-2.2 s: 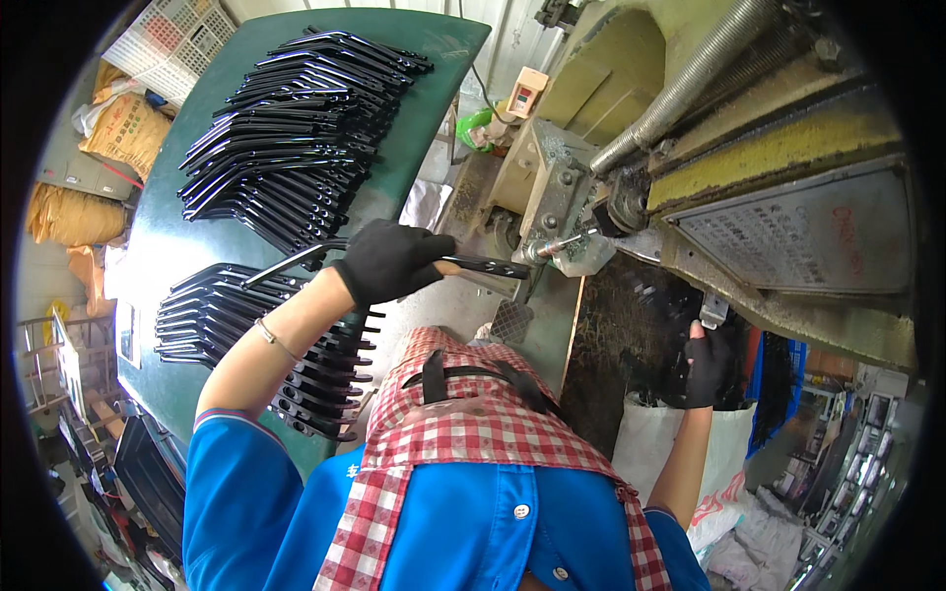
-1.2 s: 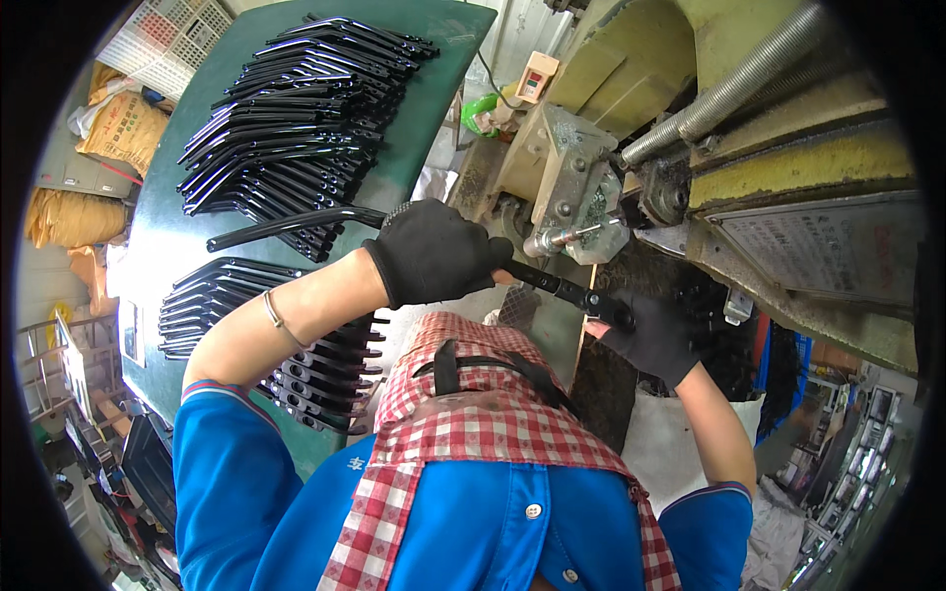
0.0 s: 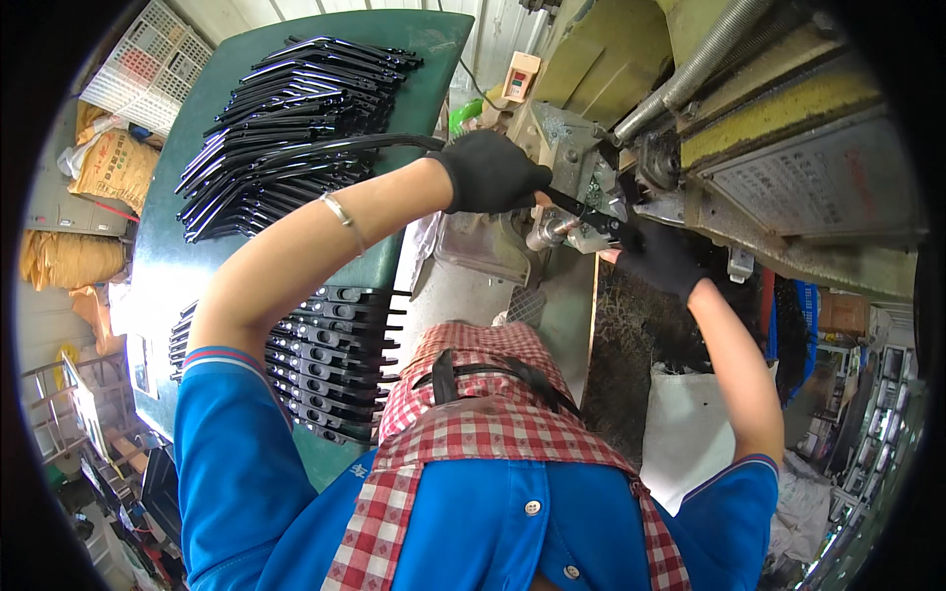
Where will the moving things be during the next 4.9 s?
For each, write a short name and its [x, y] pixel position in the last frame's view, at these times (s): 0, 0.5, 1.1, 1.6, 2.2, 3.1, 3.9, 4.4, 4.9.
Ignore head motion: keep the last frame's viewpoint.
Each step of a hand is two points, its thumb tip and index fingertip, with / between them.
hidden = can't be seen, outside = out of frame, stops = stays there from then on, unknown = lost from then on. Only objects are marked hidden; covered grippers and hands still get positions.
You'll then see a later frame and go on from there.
bent black metal tube: [440, 151] [427, 159] [341, 225] [267, 300] [281, 289] [281, 289] [281, 289] [281, 289] hidden
black slotted bracket: [633, 239] [633, 246] [536, 241] [354, 296] [351, 297] [351, 297] [351, 297] [351, 297] hidden
bent black metal tube: hidden hidden hidden hidden hidden hidden hidden [258, 233] [368, 229]
left hand: [538, 206]/[529, 189] [520, 206]/[512, 189] [444, 246]/[460, 232] [287, 301]/[284, 293] [287, 267]/[288, 247] [286, 263]/[287, 248] [286, 265]/[289, 252] [266, 240]/[277, 217] [409, 237]/[410, 221]
right hand: [605, 260]/[617, 239] [584, 310]/[589, 301] [579, 224]/[587, 220] [583, 221]/[588, 221] [608, 207]/[609, 198] [605, 206]/[610, 197] [601, 203]/[602, 201] [652, 208]/[663, 203] [737, 267]/[722, 265]

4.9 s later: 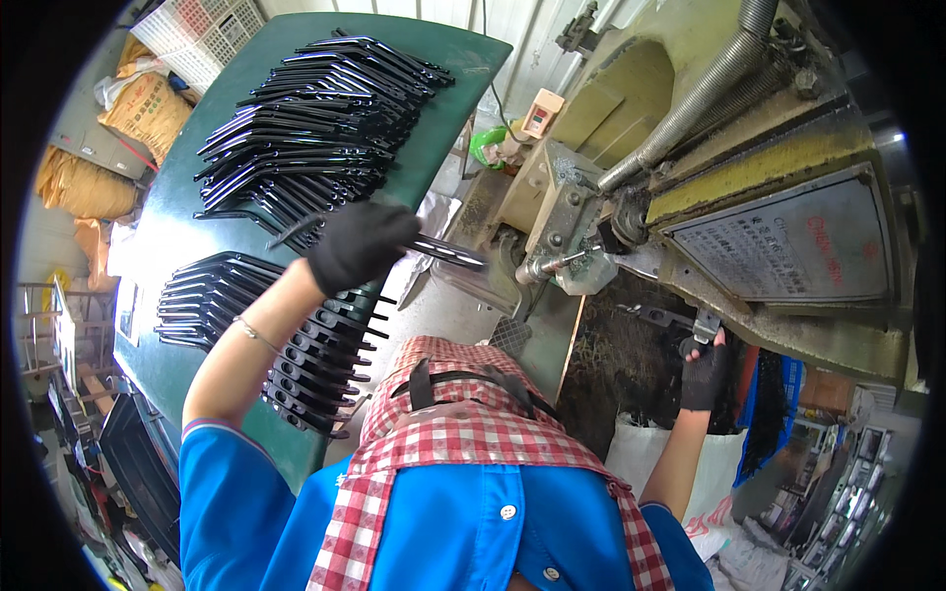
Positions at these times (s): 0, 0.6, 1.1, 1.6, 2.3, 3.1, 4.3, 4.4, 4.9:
bent black metal tube: [370, 229] [418, 273] [405, 241] [428, 228] [455, 187] [448, 170] hidden hidden hidden
black slotted bracket: [668, 319] [632, 352] [602, 339] [618, 303] [624, 287] [613, 290] hidden hidden hidden
left hand: [405, 245]/[410, 229] [500, 318]/[487, 291] [488, 301]/[474, 275] [520, 280]/[500, 257] [539, 245]/[534, 225] [522, 239]/[532, 215] [301, 198]/[299, 181] [303, 187]/[300, 168] [309, 187]/[306, 171]
right hand: [722, 332]/[707, 327] [699, 358]/[689, 355] [562, 350]/[585, 334] [584, 309]/[609, 287] [591, 296]/[608, 275] [565, 309]/[567, 307] [600, 263]/[602, 259] [599, 264]/[600, 258] [593, 254]/[598, 251]

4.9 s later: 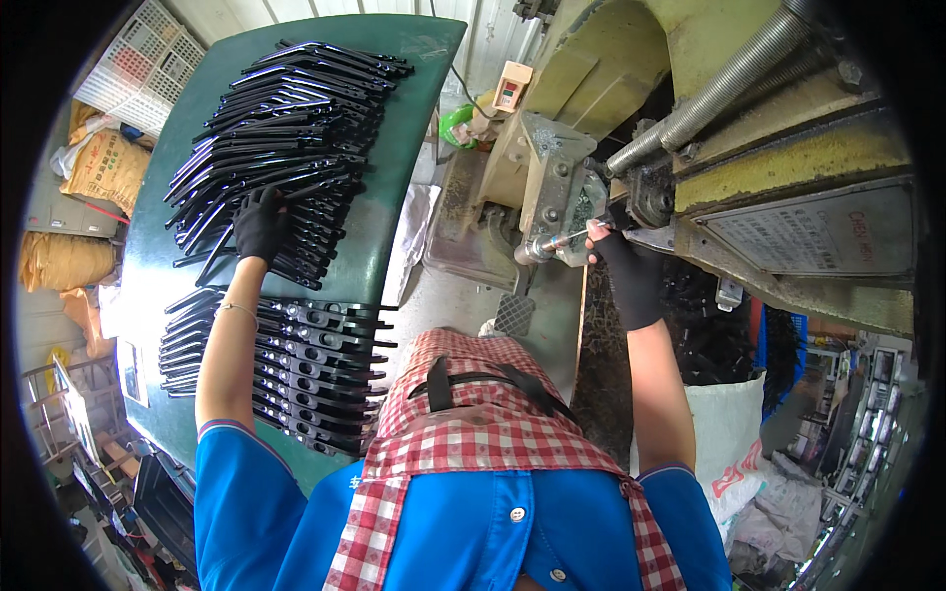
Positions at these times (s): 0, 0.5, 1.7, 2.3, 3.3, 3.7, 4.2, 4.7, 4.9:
bent black metal tube: [263, 205] [263, 205] [319, 240] [431, 268] [426, 269] [425, 202] [426, 177] [424, 169] [432, 177]
black slotted bracket: hidden hidden hidden [657, 289] [615, 281] [623, 251] [606, 255] stops
left hand: [283, 210]/[277, 195] [283, 211]/[277, 194] [340, 244]/[354, 225] [496, 292]/[472, 269] [501, 282]/[464, 275] [510, 229]/[479, 211] [500, 219]/[491, 199] [503, 218]/[492, 199] [516, 224]/[511, 198]
right hand: [592, 226]/[595, 222] [590, 227]/[592, 223] [676, 276]/[682, 271] [672, 288]/[659, 280] [622, 268]/[617, 265] [636, 248]/[629, 235] [618, 249]/[606, 242] [587, 252]/[585, 249] [584, 244]/[580, 240]

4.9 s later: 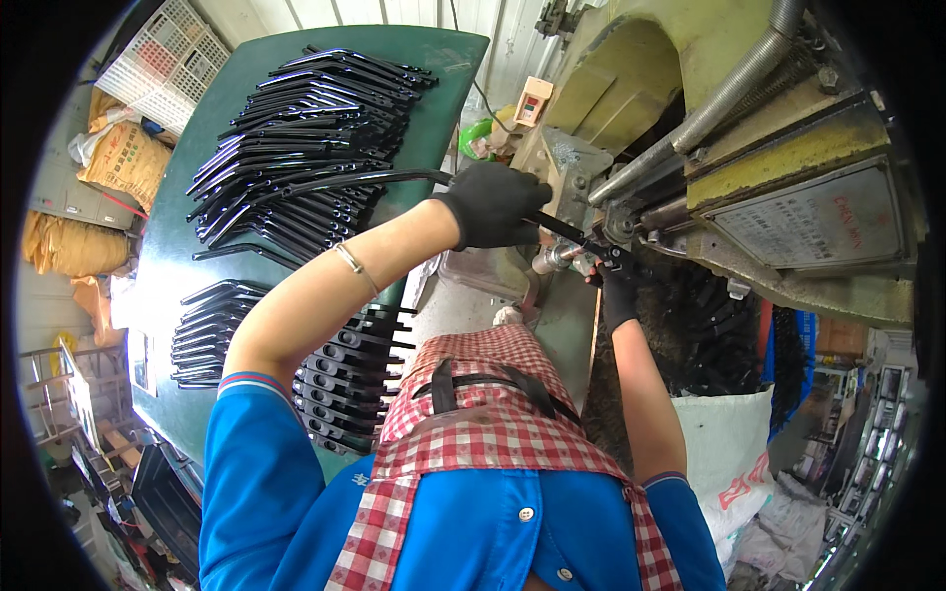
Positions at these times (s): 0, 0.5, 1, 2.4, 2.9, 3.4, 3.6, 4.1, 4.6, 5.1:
bent black metal tube: [458, 183] [273, 266] [248, 386] hidden hidden hidden hidden hidden hidden hidden
black slotted bracket: [624, 264] [443, 285] [327, 425] hidden hidden hidden hidden hidden hidden hidden
bent black metal tube: [259, 250] [259, 250] [259, 250] [450, 279] [452, 287] [440, 255] [429, 250] [444, 236] [462, 205] [460, 179]
black slotted bracket: hidden hidden hidden [664, 288] [666, 306] [647, 301] [639, 307] [643, 299] [651, 265] [635, 266]
left hand: [537, 231]/[534, 207] [343, 283]/[353, 270] [266, 381]/[268, 375] [506, 294]/[494, 274] [526, 301]/[509, 288] [511, 285]/[490, 265] [504, 285]/[479, 264] [529, 272]/[499, 251] [548, 243]/[518, 221] [545, 230]/[521, 213]
right hand: [600, 256]/[596, 253] [587, 241]/[600, 240] [624, 213]/[626, 207] [678, 303]/[683, 273] [674, 332]/[689, 290] [603, 352]/[614, 323] [619, 326]/[638, 301] [613, 306]/[637, 286] [626, 275]/[635, 249] [606, 273]/[625, 259]

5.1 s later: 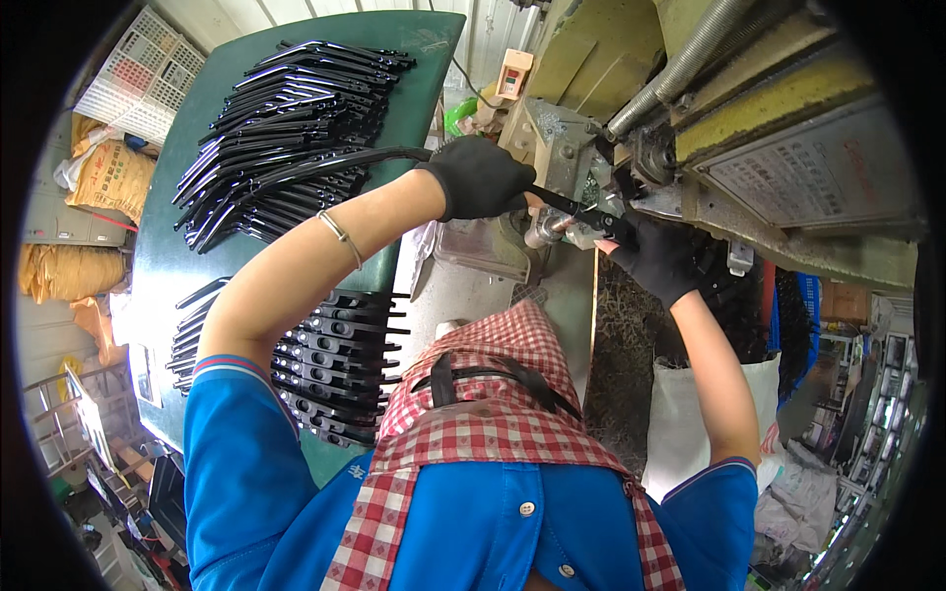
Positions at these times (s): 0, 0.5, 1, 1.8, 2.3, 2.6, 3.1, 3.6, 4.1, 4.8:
bent black metal tube: [439, 161] [431, 158] [415, 181] [279, 286] hidden hidden hidden hidden hidden hidden
black slotted bracket: [628, 236] [626, 240] [623, 216] [362, 297] hidden hidden hidden hidden hidden hidden
bent black metal tube: hidden hidden hidden hidden hidden hidden [257, 237] [288, 215] [427, 236] [423, 232]
left hand: [531, 206]/[505, 191] [512, 204]/[506, 184] [518, 214]/[533, 195] [293, 268]/[288, 257] [286, 267]/[288, 240] [284, 267]/[287, 242] [267, 244]/[271, 230] [314, 220]/[325, 196] [509, 267]/[506, 238] [515, 266]/[507, 246]
right hand: [598, 246]/[618, 231] [572, 291]/[574, 285] [568, 208]/[578, 200] [593, 208]/[596, 207] [600, 206]/[598, 206] [608, 204]/[607, 198] [686, 258]/[691, 247] [705, 299]/[712, 286] [614, 290]/[619, 266] [593, 293]/[608, 272]

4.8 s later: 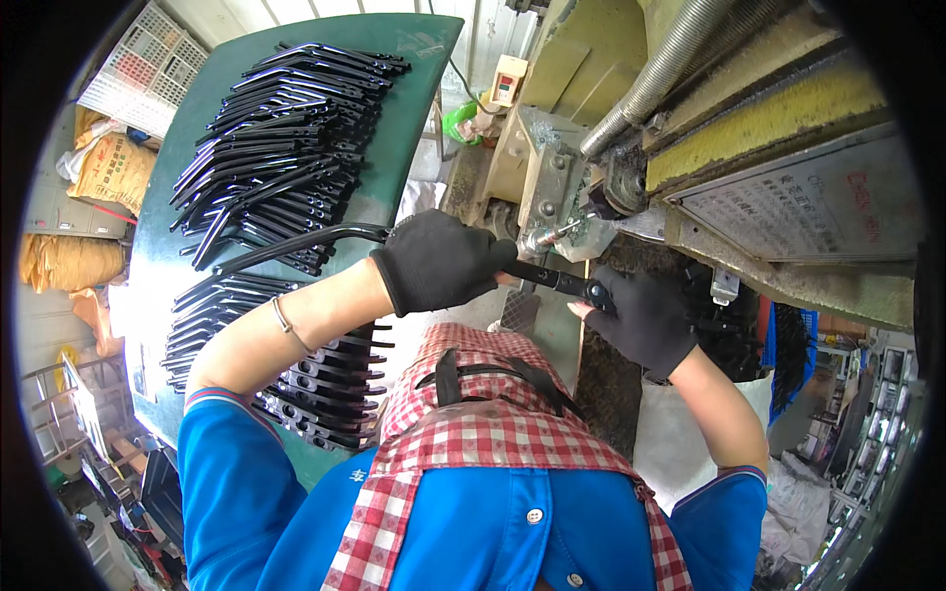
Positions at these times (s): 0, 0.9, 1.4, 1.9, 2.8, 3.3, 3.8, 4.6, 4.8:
bent black metal tube: [406, 242] [415, 170] [436, 161] [416, 173] [243, 301] [237, 375] hidden hidden hidden
black slotted bracket: [609, 300] [619, 244] [611, 244] [618, 249] [373, 304] [309, 416] hidden hidden hidden
bent black metal tube: [248, 202] [248, 202] [248, 202] [248, 202] [248, 202] [248, 202] [248, 203] [275, 217] [329, 227]
left hand: [499, 279]/[491, 259] [523, 216]/[506, 194] [517, 213]/[510, 194] [496, 217]/[493, 199] [284, 308]/[295, 300] [248, 358]/[249, 354] [272, 215]/[268, 193] [290, 218]/[301, 200] [345, 236]/[358, 214]
right hand: [579, 309]/[597, 288] [586, 255]/[594, 218] [574, 251]/[597, 232] [553, 309]/[556, 301] [576, 226]/[586, 223] [585, 222]/[587, 214] [607, 217]/[609, 209] [682, 304]/[687, 292] [678, 307]/[688, 290]

